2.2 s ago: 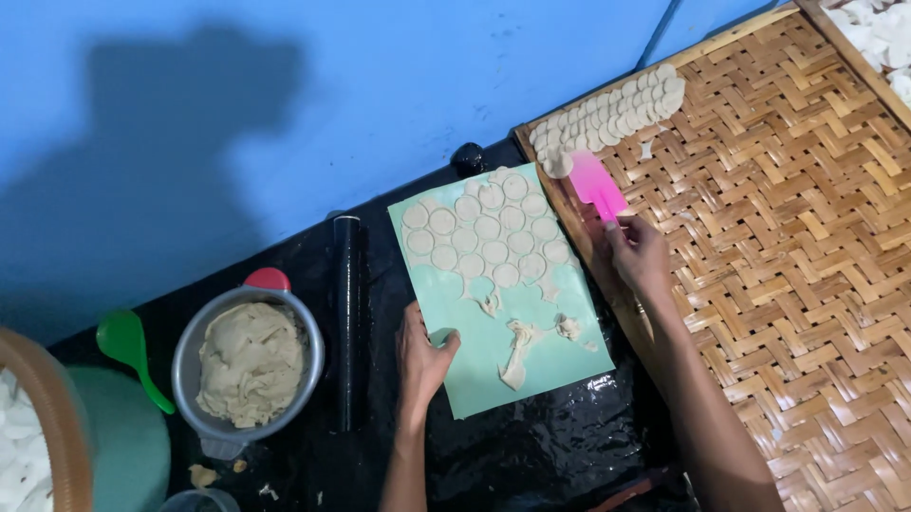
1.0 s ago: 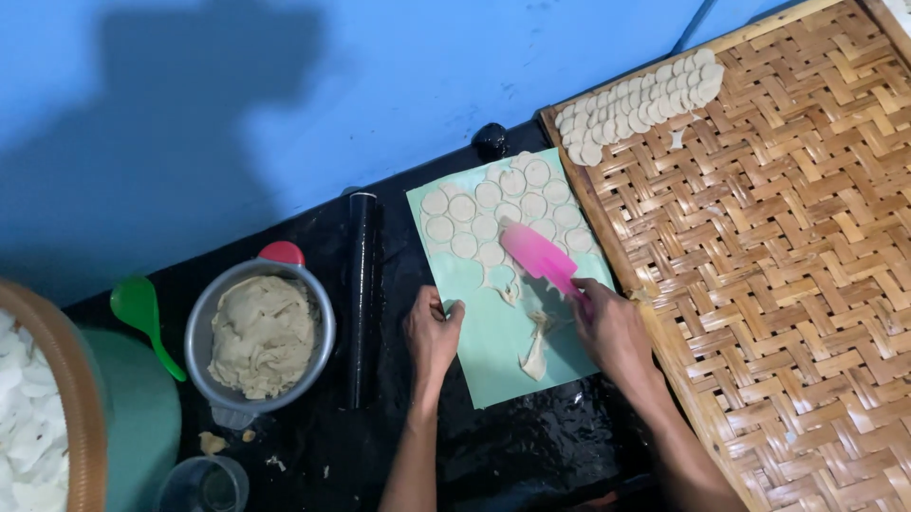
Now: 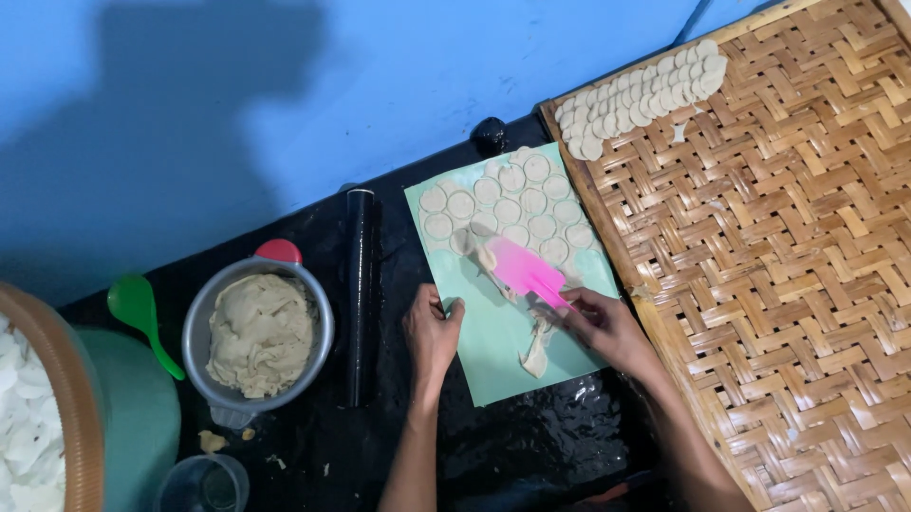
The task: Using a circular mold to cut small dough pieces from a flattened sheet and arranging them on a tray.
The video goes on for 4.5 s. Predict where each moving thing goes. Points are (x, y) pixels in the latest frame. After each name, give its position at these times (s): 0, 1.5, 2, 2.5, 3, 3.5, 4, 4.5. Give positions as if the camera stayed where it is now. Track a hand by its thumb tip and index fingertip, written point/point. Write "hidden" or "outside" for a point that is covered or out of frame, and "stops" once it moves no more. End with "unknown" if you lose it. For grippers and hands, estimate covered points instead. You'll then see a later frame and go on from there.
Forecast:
pink plastic spatula: (527, 273) (516, 281) (545, 268) (535, 262) (529, 265) (640, 181) (644, 170) (652, 165)
round dough disc: (487, 257) (488, 253) (488, 253) (488, 253) (487, 256) (606, 154) (608, 143) (605, 146)
right hand: (564, 313)/(558, 305) (561, 317)/(553, 291) (583, 313)/(586, 294) (574, 295)/(574, 276) (568, 300)/(567, 288) (651, 226)/(662, 217) (653, 206)/(666, 196) (665, 217)/(672, 191)

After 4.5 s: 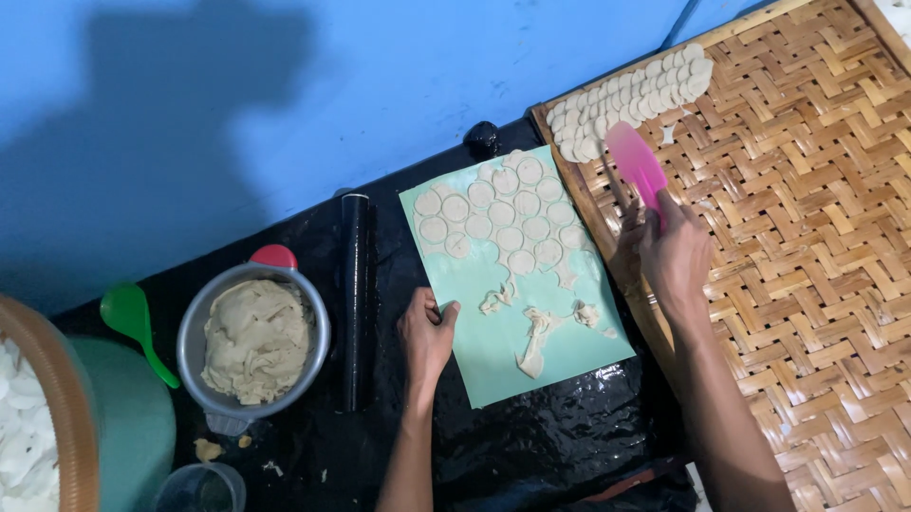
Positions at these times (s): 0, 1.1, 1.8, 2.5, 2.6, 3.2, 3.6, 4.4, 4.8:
pink plastic spatula: (639, 165) (571, 267) (571, 267) (562, 284) (562, 287) (559, 287) (569, 263) (558, 265) (549, 283)
right hand: (653, 216)/(659, 190) (606, 311)/(606, 288) (605, 308)/(605, 288) (605, 324)/(596, 311) (608, 329)/(596, 317) (598, 319)/(592, 309) (607, 303)/(605, 281) (604, 308)/(596, 280) (595, 321)/(590, 297)

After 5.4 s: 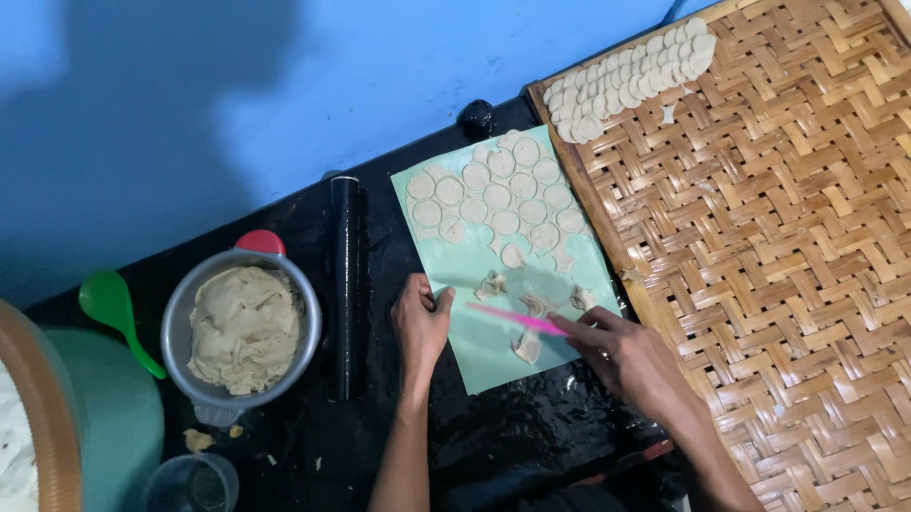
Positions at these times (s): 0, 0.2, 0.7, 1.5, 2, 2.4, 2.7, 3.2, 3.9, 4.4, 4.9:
pink plastic spatula: (524, 320) (555, 270) (556, 266) (639, 150) (654, 145) (558, 230) (563, 237) (534, 233) (509, 276) (530, 246) (531, 262)
round dough disc: (511, 256) (512, 256) (513, 257) (608, 125) stops
small dough scrap: (495, 243) (495, 243) (495, 243) (495, 243) (495, 243) (495, 243) (495, 243) (495, 243) (495, 243) (495, 243) (473, 257)
right hand: (579, 342)/(553, 315) (592, 316)/(594, 293) (593, 300)/(594, 283) (652, 188)/(661, 186) (664, 192)/(674, 179) (594, 272)/(597, 254) (590, 281)/(600, 268) (565, 275)/(570, 259) (554, 308)/(545, 289) (563, 286)/(563, 267) (571, 307)/(564, 283)

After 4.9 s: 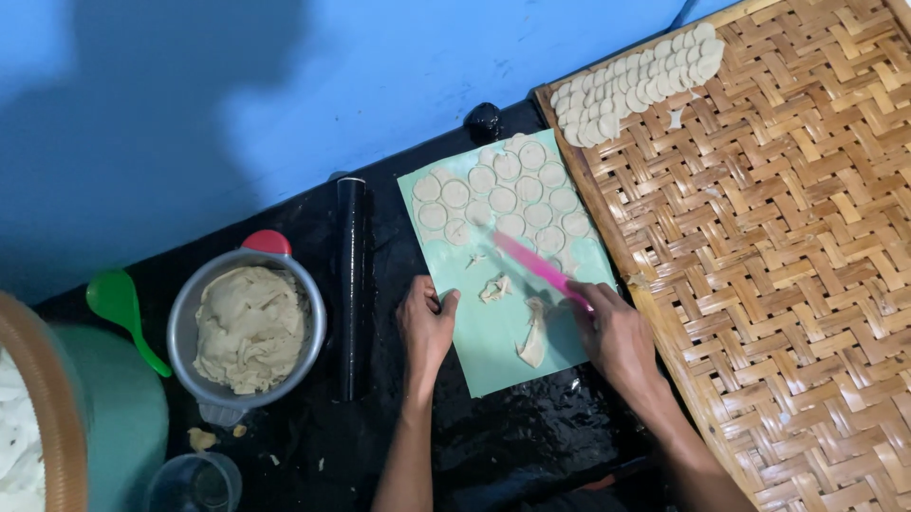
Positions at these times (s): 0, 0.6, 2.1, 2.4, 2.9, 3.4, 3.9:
pink plastic spatula: (534, 265) (520, 285) (549, 239) (554, 236) (658, 148) (658, 150) (643, 168)
round dough disc: (511, 226) (511, 226) (512, 226) (511, 220) (625, 120) stops
right hand: (573, 310)/(566, 286) (567, 315)/(550, 291) (574, 278)/(583, 267) (589, 281)/(585, 278) (665, 192)/(674, 194) (667, 189)/(677, 187) (657, 218)/(666, 211)

